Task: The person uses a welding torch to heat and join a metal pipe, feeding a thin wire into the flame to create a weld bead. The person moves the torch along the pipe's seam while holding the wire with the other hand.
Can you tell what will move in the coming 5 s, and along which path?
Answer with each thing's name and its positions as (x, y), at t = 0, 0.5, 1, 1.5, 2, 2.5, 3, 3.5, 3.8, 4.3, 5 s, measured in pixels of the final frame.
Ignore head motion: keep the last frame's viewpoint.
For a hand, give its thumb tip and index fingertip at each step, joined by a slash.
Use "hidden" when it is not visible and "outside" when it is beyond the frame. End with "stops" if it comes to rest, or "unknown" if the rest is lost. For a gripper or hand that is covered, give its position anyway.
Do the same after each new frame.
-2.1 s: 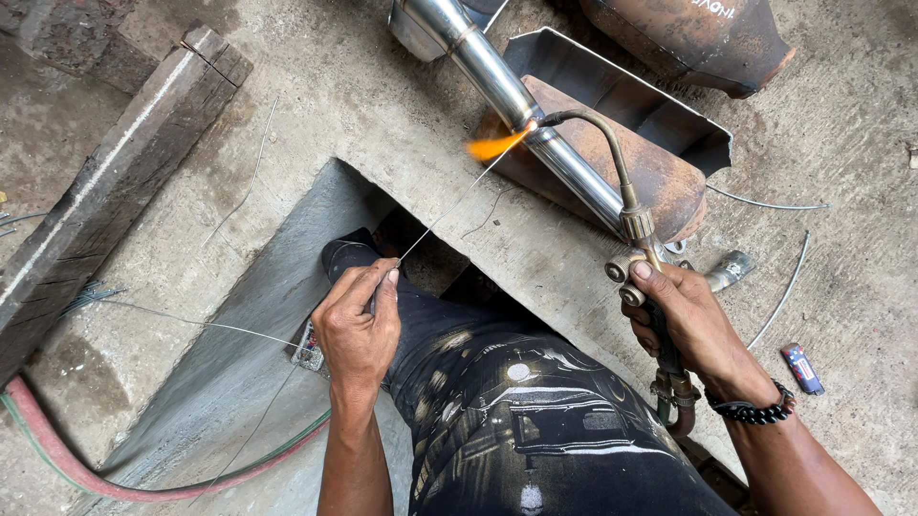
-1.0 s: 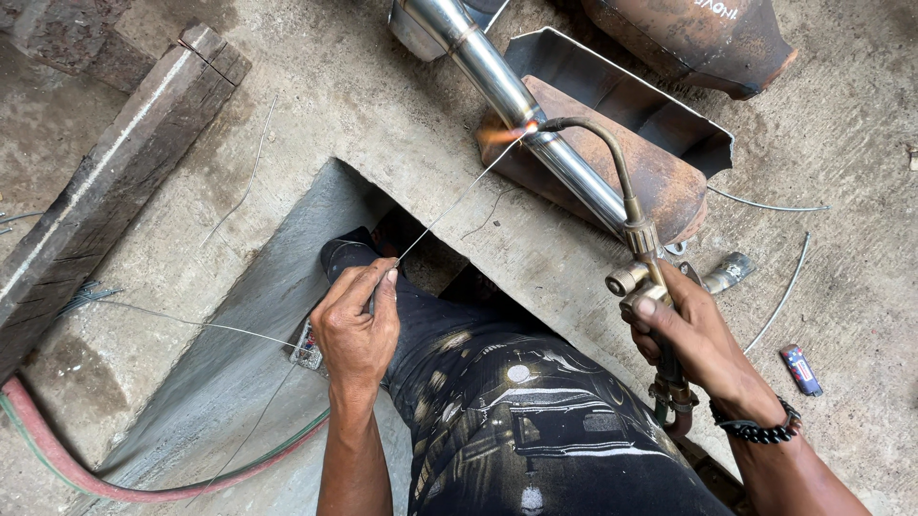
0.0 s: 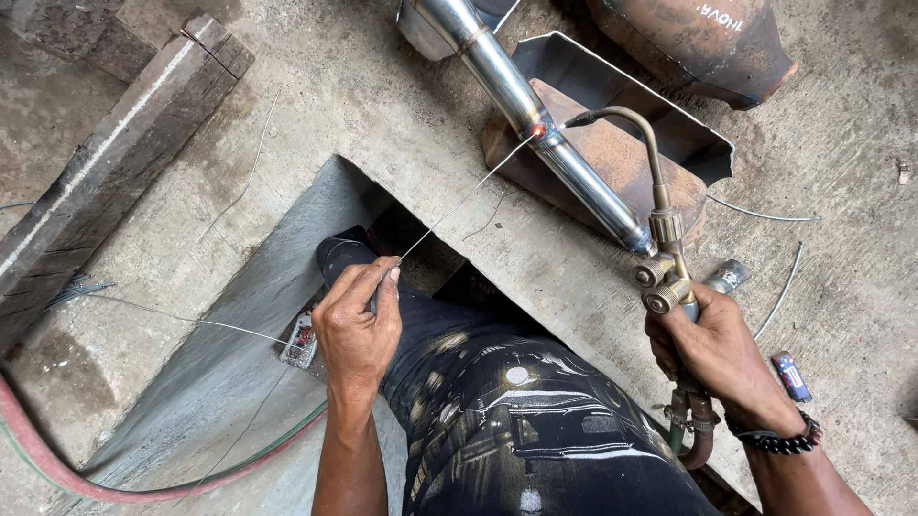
brass gas welding torch: (671, 269) (648, 269) stops
left hand: (388, 269)/(398, 258) (385, 267)/(397, 256) (386, 267)/(397, 256) (386, 267)/(398, 255) (388, 265)/(400, 254) (389, 264)/(401, 253) (393, 262)/(404, 251) (394, 260)/(406, 249) (396, 258)/(409, 248) stops
right hand: (650, 293)/(666, 323) (650, 291)/(639, 313) (653, 290)/(642, 314) (652, 290)/(646, 316) (655, 289)/(648, 317) (653, 291)/(639, 313) (652, 291)/(642, 315) (652, 291)/(646, 316) (652, 291)/(645, 316) (653, 291)/(641, 314) (654, 290)/(653, 319)

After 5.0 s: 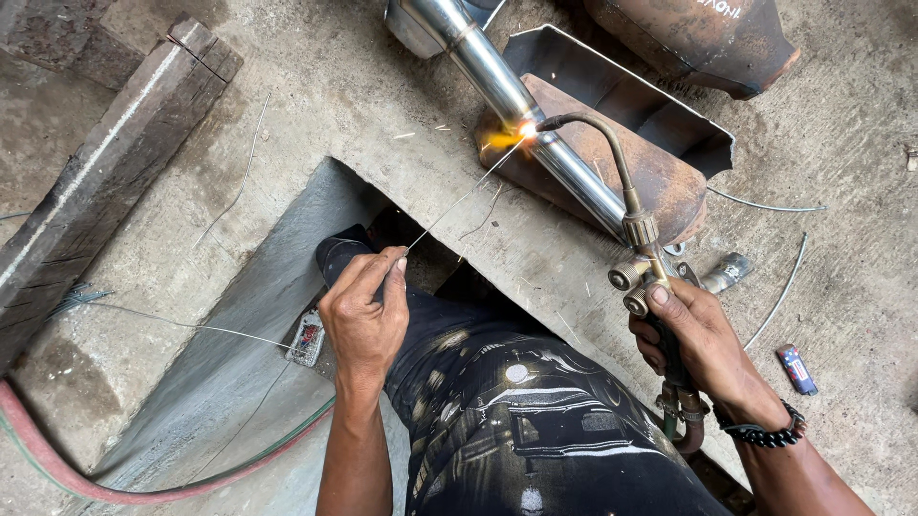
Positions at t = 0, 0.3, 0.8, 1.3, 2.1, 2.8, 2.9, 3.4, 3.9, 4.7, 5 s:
left hand: (395, 261)/(406, 249) (394, 258)/(406, 249) (392, 260)/(405, 249) (395, 256)/(407, 244) (397, 254)/(408, 243) (398, 251)/(412, 240) (400, 250)/(412, 239) (403, 247)/(414, 236) (405, 245)/(416, 234) stops
right hand: (652, 289)/(652, 317) (649, 290)/(648, 318) (649, 290)/(637, 314) (647, 287)/(632, 310) (644, 291)/(637, 315) (639, 292)/(640, 318) (641, 291)/(634, 313) (636, 292)/(625, 320) stops

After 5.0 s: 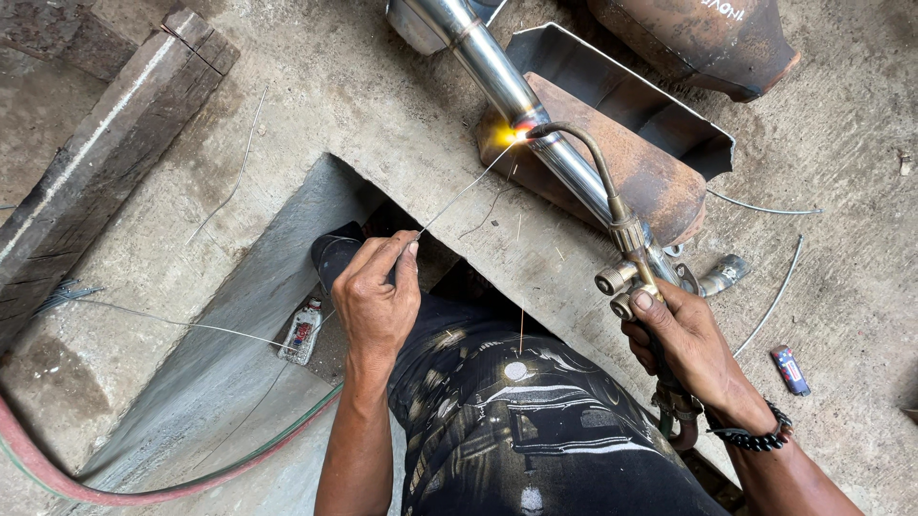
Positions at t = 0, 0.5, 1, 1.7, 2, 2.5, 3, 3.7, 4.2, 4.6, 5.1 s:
brass gas welding torch: (634, 271) (633, 271) (632, 270) (632, 269) (642, 274) (873, 272) (896, 269) (836, 234) (629, 143) (542, 193) (512, 194)
thin filler wire: (440, 212) (442, 210) (443, 209) (443, 209) (431, 210) (233, 170) (196, 155) (224, 198) (211, 140) (199, 92) (240, 56)
left hand: (409, 239)/(419, 230) (411, 239)/(421, 229) (412, 237)/(422, 228) (415, 236)/(424, 229) (398, 240)/(410, 232) (207, 210)/(214, 194) (174, 188)/(158, 164) (169, 216)/(174, 205) (152, 191)/(164, 192) (138, 137)/(156, 128) (162, 116)/(186, 102)
right hand: (635, 292)/(626, 321) (636, 293)/(627, 322) (634, 294)/(627, 323) (634, 292)/(626, 321) (645, 296)/(630, 325) (894, 317)/(795, 315) outside/(817, 311) (853, 273)/(767, 255) (631, 164)/(583, 211) (543, 191)/(518, 203) (506, 209)/(475, 227)

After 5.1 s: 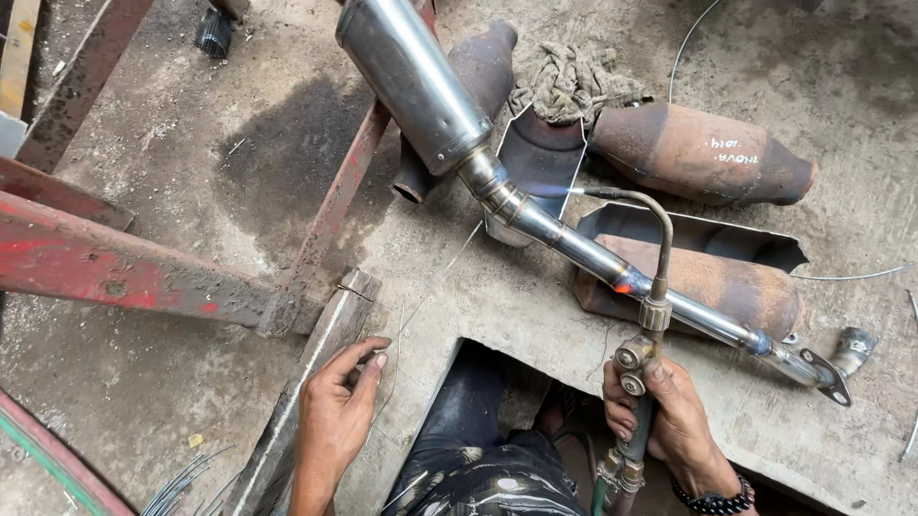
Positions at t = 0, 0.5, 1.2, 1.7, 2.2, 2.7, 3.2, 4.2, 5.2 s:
brass gas welding torch: (644, 348) (636, 353) (627, 360) (632, 368) (616, 382) (613, 380) (608, 369) (610, 290) (603, 289)
thin filler wire: (419, 305) (397, 301) (394, 304) (404, 303) (408, 309) (405, 308) (398, 306) (402, 255) (406, 255)
left hand: (379, 363)/(390, 347) (351, 364)/(365, 346) (349, 364)/(362, 345) (355, 363)/(369, 343) (357, 369)/(372, 349) (354, 372)/(370, 347) (353, 358)/(357, 343) (341, 294)/(350, 281) (343, 296)/(353, 283)
right hand: (648, 365)/(619, 380) (642, 359)/(626, 392) (629, 373)/(601, 391) (633, 372)/(614, 391) (618, 386)/(604, 407) (622, 401)/(593, 397) (623, 392)/(608, 376) (619, 305)/(616, 333) (613, 305)/(605, 330)

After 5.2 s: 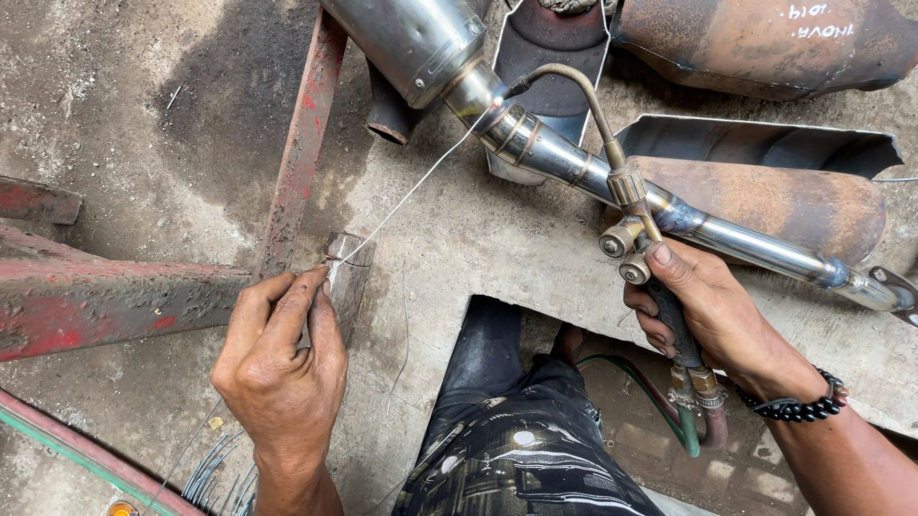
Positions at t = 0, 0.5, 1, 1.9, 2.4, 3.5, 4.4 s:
right hand: (651, 251)/(640, 280) (650, 249)/(640, 279) (648, 252)/(635, 280) (650, 247)/(637, 276) (648, 246)/(632, 274) (649, 250)/(611, 267) (650, 251)/(617, 272)

